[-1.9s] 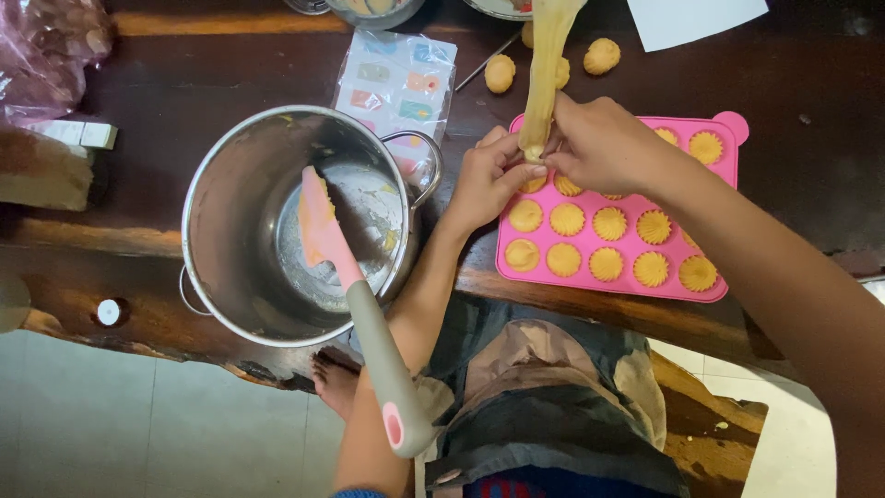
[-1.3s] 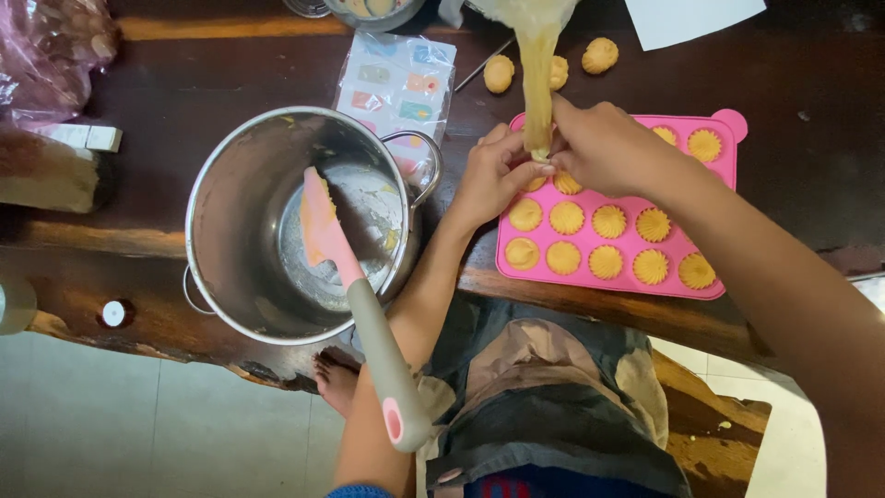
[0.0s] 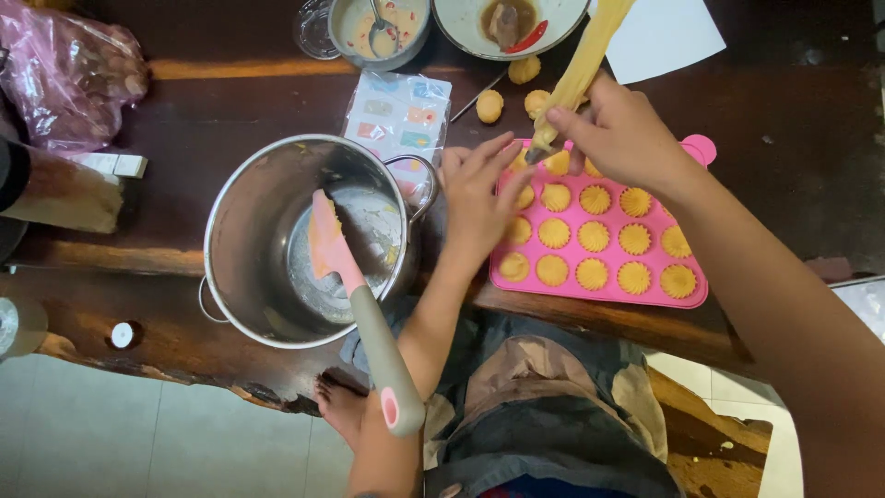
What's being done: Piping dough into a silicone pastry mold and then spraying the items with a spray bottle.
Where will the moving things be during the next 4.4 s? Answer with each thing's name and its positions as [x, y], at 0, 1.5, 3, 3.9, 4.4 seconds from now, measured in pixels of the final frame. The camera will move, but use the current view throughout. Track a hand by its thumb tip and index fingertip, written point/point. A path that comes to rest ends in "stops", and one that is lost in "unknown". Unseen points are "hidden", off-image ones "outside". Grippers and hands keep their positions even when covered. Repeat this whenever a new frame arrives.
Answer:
clear piping bag with yellow dough: [581, 66] [645, 57] [677, 35] [675, 21] [717, 78]
left hand: [525, 168]/[522, 144] [608, 159]/[609, 135] [642, 123]/[631, 109] [745, 52]/outside [788, 128]/[759, 119]
right hand: [551, 115]/[556, 104] [631, 101]/[643, 91] [647, 75]/[651, 73] [661, 96]/[669, 63] [665, 121]/[676, 69]

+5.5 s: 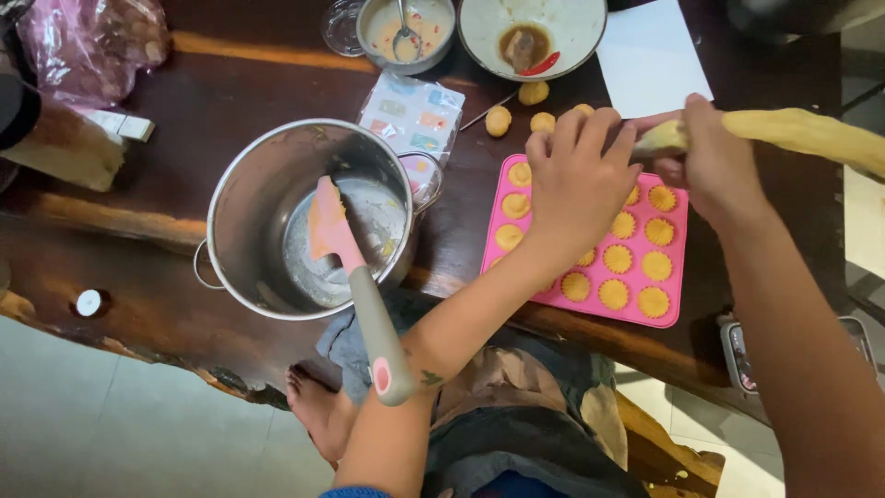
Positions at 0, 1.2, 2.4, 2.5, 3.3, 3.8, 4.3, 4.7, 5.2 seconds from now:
clear piping bag with yellow dough: [774, 129] [758, 159] [693, 85] [694, 84] [639, 101] [635, 108] [637, 101] [608, 98] [598, 104]
left hand: [630, 165]/[626, 132] [644, 149]/[641, 122] [637, 175]/[640, 124] [626, 179]/[630, 132] [583, 196]/[571, 186] [575, 187]/[576, 189] [577, 175]/[579, 176] [578, 179]/[579, 182] [580, 184]/[578, 188]
right hand: [696, 96]/[638, 128] [638, 104]/[635, 140] [665, 98]/[650, 109] [669, 97]/[652, 109] [591, 155]/[585, 158] [585, 163]/[578, 151] [585, 155]/[592, 139] [593, 136]/[591, 139] [584, 169]/[573, 129]

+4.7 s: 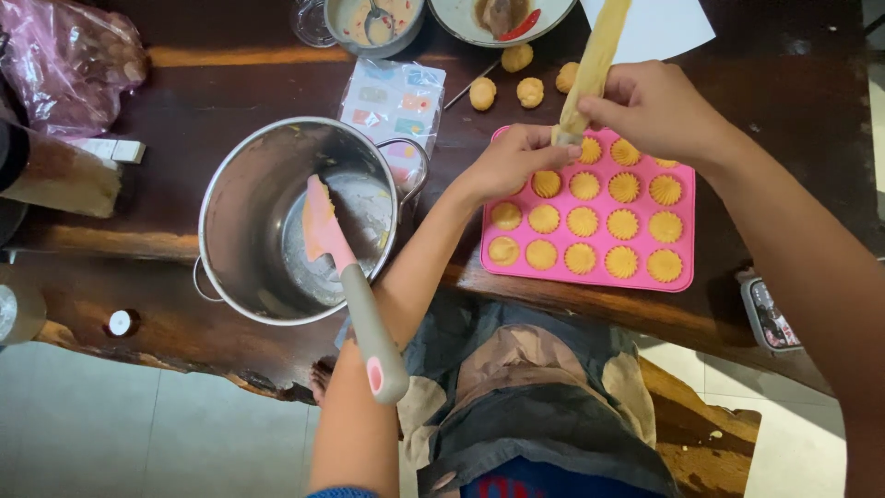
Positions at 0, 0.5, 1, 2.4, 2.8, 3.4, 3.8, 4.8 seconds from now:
clear piping bag with yellow dough: [597, 58] [587, 67] [577, 72] [658, 75] [639, 80] [620, 89] [616, 90] [741, 56]
left hand: [574, 151]/[577, 153] [576, 157]/[576, 160] [570, 163]/[567, 159] [615, 179]/[603, 165] [615, 184]/[613, 164] [613, 189]/[599, 171] [614, 184]/[605, 169] [574, 152]/[571, 131]
right hand: [584, 103]/[584, 106] [579, 140]/[563, 97] [570, 153]/[563, 110] [619, 157]/[616, 153] [617, 169]/[626, 160] [607, 177]/[622, 162] [613, 173]/[628, 156] [631, 127]/[647, 113]

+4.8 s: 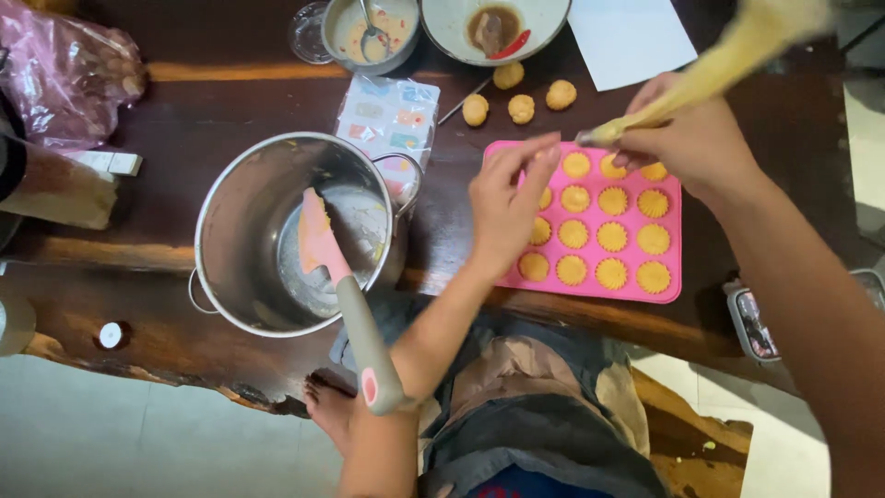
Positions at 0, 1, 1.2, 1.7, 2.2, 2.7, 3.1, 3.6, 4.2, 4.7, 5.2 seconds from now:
clear piping bag with yellow dough: [712, 76] [721, 279] [721, 283] [704, 314] [531, 283] [595, 350] [591, 364] [549, 279] [374, 240] [336, 226] [246, 215]
stainless steel pot: [295, 234] [295, 234] [295, 234] [295, 234] [295, 234] [295, 234] [295, 234] [295, 234] [323, 252] [293, 251] [237, 212]
left hand: [559, 162]/[556, 142] [581, 213]/[596, 206] [571, 212]/[587, 202] [499, 181]/[526, 196] [513, 208]/[535, 203] [580, 309]/[592, 274] [579, 313]/[572, 286] [450, 300]/[432, 233] [451, 331]/[420, 283] [428, 308]/[389, 275] [328, 283]/[297, 287]
right hand: [613, 140]/[627, 127] [584, 211]/[611, 213] [585, 221]/[608, 214] [623, 273]/[634, 256] [598, 296]/[571, 246] [587, 283]/[576, 263] [580, 293]/[566, 279] [580, 314]/[577, 272] [316, 236]/[282, 213] [286, 194]/[278, 187] outside

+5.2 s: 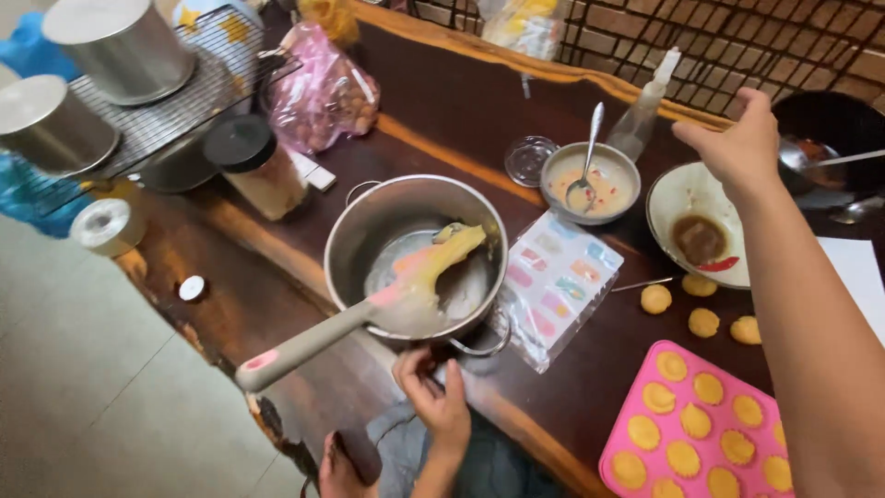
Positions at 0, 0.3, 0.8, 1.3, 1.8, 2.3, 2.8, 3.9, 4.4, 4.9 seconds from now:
clear plastic spray bottle: [642, 115] [638, 106] [663, 91] outside [783, 495] [769, 486] [774, 496] outside stops
left hand: [455, 366]/[426, 352] [467, 371]/[438, 360] [467, 365]/[446, 355] [547, 388]/[545, 373] [568, 403]/[589, 383] [578, 394]/[610, 371] [610, 385]/[662, 368] [638, 376]/[691, 378] [627, 369]/[685, 364] [622, 368]/[684, 368]
right hand: [681, 131]/[737, 95] [617, 118]/[672, 69] [669, 73]/[691, 53] [740, 453]/[733, 429] [715, 423]/[707, 422] [705, 413]/[703, 420] [714, 431]/[710, 412] outside outside outside

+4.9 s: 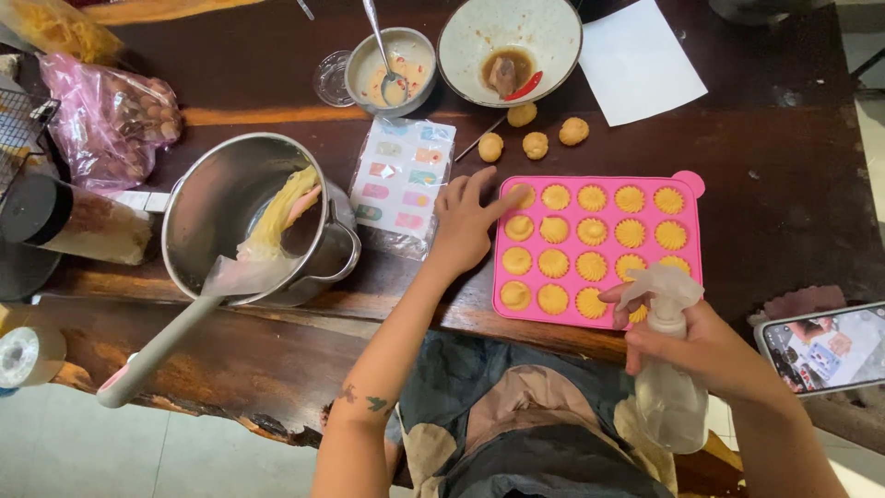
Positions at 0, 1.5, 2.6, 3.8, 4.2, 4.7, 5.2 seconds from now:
clear plastic spray bottle: [669, 361] [612, 242] [675, 350] [686, 369] [686, 371] [681, 369] [616, 320]
left hand: [482, 221]/[522, 190] [482, 220]/[517, 187] [483, 222]/[524, 192] [477, 229]/[520, 200] [473, 228]/[514, 197] [477, 224]/[518, 196] [461, 247]/[500, 213]
right hand: [630, 332]/[613, 303] [554, 211]/[558, 214] [635, 314]/[613, 290] [652, 334]/[630, 305] [649, 335]/[630, 306] [646, 332]/[625, 308] [551, 283]/[548, 280]

